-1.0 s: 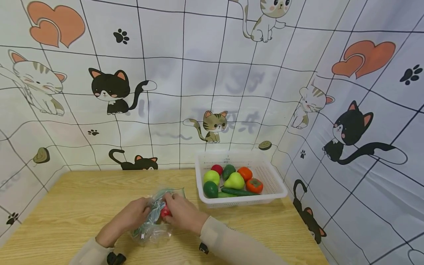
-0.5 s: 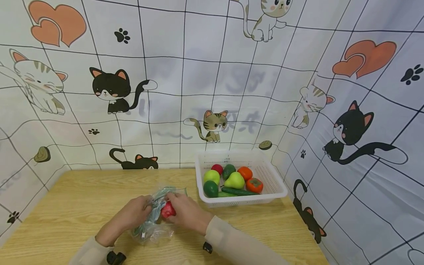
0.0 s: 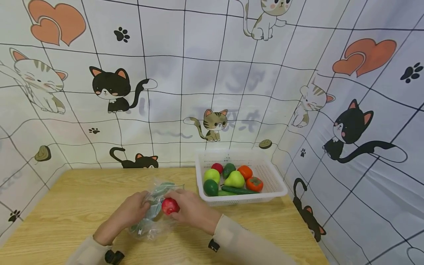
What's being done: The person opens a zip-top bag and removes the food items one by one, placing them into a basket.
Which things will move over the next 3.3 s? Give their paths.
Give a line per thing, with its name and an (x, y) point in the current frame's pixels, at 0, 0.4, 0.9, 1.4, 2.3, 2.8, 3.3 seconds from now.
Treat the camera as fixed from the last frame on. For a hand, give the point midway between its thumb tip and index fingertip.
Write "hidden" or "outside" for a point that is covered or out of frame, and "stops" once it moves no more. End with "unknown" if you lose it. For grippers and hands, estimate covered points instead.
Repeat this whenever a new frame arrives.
red pomegranate: (170, 207) (175, 202) (191, 188) (217, 173) (222, 176) (222, 180) (223, 184)
left hand: (152, 204) (153, 197) stops
right hand: (169, 207) (173, 202) (190, 188) (216, 175) (223, 178) stops

